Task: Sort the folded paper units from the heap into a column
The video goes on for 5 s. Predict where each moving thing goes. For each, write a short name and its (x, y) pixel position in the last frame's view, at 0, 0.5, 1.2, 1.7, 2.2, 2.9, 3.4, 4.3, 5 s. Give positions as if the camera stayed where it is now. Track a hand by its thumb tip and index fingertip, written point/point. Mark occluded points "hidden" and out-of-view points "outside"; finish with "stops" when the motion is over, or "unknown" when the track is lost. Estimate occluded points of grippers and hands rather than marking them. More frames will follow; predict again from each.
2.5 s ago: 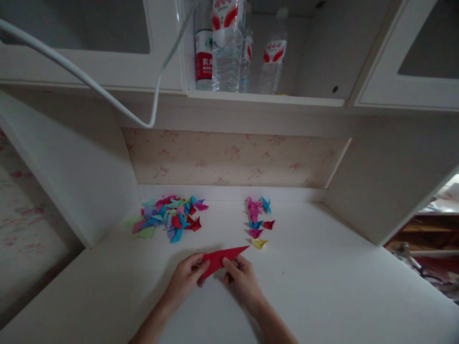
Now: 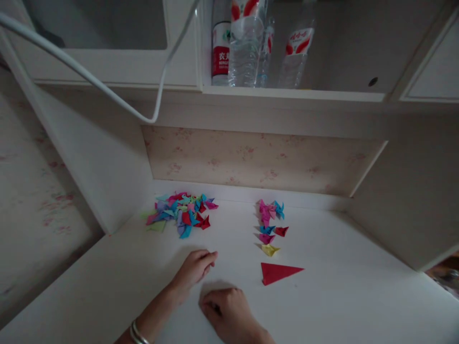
red paper boat: (186, 218) (186, 218) (186, 218) (184, 217) (189, 217) (197, 241) (212, 248) (208, 255) (209, 254)
left hand: (218, 252)/(212, 266) (197, 256)/(189, 267) (190, 249)/(185, 259) (190, 249)/(184, 258) (189, 246)/(185, 256) (188, 243)/(192, 244) (200, 254)/(201, 255) (201, 256)/(203, 257) (200, 254)/(202, 260)
right hand: (208, 306)/(206, 316) (193, 242)/(192, 247) (169, 225)/(169, 228) (179, 221)/(187, 215) (186, 220)/(189, 215) (200, 249)/(197, 246) (219, 255)/(216, 254) (217, 255)/(216, 259) (218, 254)/(216, 260)

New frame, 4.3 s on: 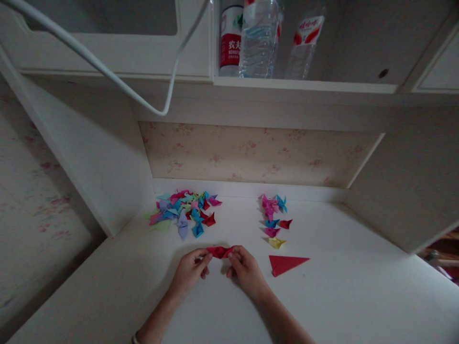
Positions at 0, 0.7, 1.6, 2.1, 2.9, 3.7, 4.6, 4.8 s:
red paper boat: (219, 252) (221, 251) (220, 256) (261, 234) (288, 234) stops
blue paper boat: (198, 229) (198, 229) (198, 229) (198, 229) (198, 229) (198, 229) (235, 252) (237, 258)
right hand: (229, 252)/(228, 256) (230, 251)/(227, 257) (232, 248)/(228, 256) (273, 231)/(270, 239) (297, 231)/(295, 234) (303, 232)/(299, 234) (251, 257)/(246, 251) (248, 259)/(245, 265)

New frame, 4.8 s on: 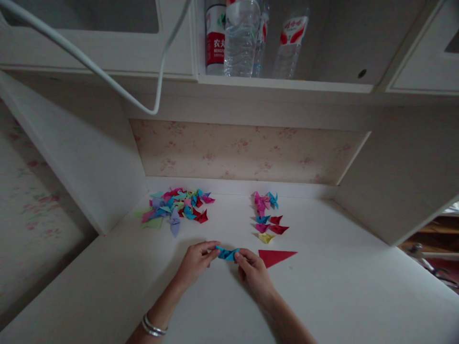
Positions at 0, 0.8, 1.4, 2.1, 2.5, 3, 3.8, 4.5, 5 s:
blue paper boat: (228, 254) (229, 251) (230, 249) (230, 247) (231, 248) (228, 253) (281, 247) (285, 240) (286, 240)
left hand: (220, 251)/(220, 246) (221, 250)/(221, 256) (223, 252)/(223, 258) (222, 250)/(223, 256) (221, 249)/(222, 250) (222, 252)/(222, 251) (276, 242)/(279, 244) (280, 234)/(280, 238) (279, 234)/(279, 238)
right hand: (236, 253)/(233, 259) (237, 253)/(234, 258) (239, 252)/(236, 260) (239, 250)/(237, 259) (241, 250)/(238, 260) (239, 253)/(237, 257) (239, 263)/(239, 269) (239, 266)/(235, 263) (238, 266)/(234, 259)

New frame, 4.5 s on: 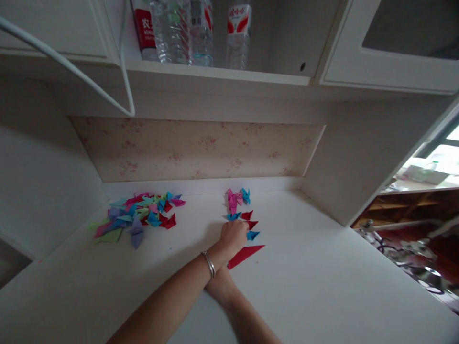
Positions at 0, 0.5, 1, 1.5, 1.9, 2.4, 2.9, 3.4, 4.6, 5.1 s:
lavender paper crane: (136, 233) (136, 233) (136, 233) (136, 233) (136, 233) (134, 232) (157, 238) (187, 258) stops
left hand: (246, 230)/(247, 234) (244, 230)/(246, 234) (238, 235)/(241, 237) (164, 270)/(167, 272) (163, 272)/(168, 272) (165, 274)/(171, 271) (165, 278)/(170, 278) (177, 268)/(182, 264) (182, 259)/(189, 258) (184, 259)/(191, 260)
right hand: (201, 271)/(198, 268) (202, 270)/(198, 263) (201, 272)/(194, 271) (190, 268)/(187, 276) (183, 260)/(181, 267) (136, 231)/(134, 227) (158, 233)/(157, 240) (189, 251)/(191, 259) (190, 254)/(190, 261) (191, 253)/(192, 257)

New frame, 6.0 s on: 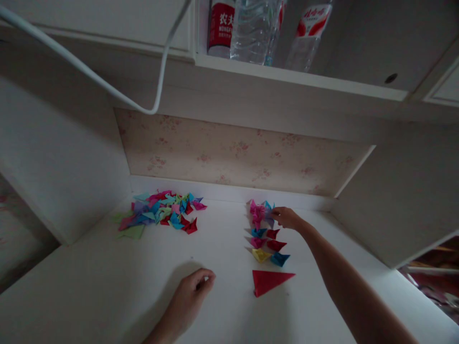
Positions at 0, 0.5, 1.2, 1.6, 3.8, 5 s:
blue paper boat: (176, 222) (176, 222) (176, 222) (176, 222) (170, 221) (217, 278)
left hand: (215, 278)/(216, 283) (218, 280)/(219, 288) (216, 281)/(219, 288) (215, 285)/(219, 289) (173, 231)/(175, 230) (206, 282)/(208, 272)
right hand: (272, 216)/(273, 221) (267, 220)/(269, 219) (279, 218)/(272, 216) (267, 239)/(262, 240) (215, 287)/(211, 287) (229, 278)/(230, 267)

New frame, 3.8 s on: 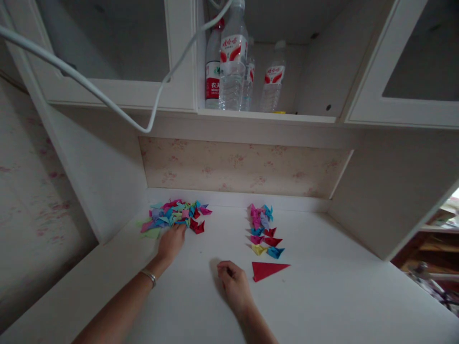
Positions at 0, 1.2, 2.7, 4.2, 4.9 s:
blue paper boat: (182, 223) (221, 264) (217, 260) (219, 259) (290, 231)
left hand: (185, 230)/(187, 230) (213, 263)/(214, 259) (211, 262)/(212, 267) (213, 258)/(214, 253) (279, 229)/(282, 230)
right hand: (220, 268)/(217, 270) (230, 260)/(232, 255) (227, 262)/(225, 268) (228, 261)/(226, 267) (228, 262)/(222, 258)

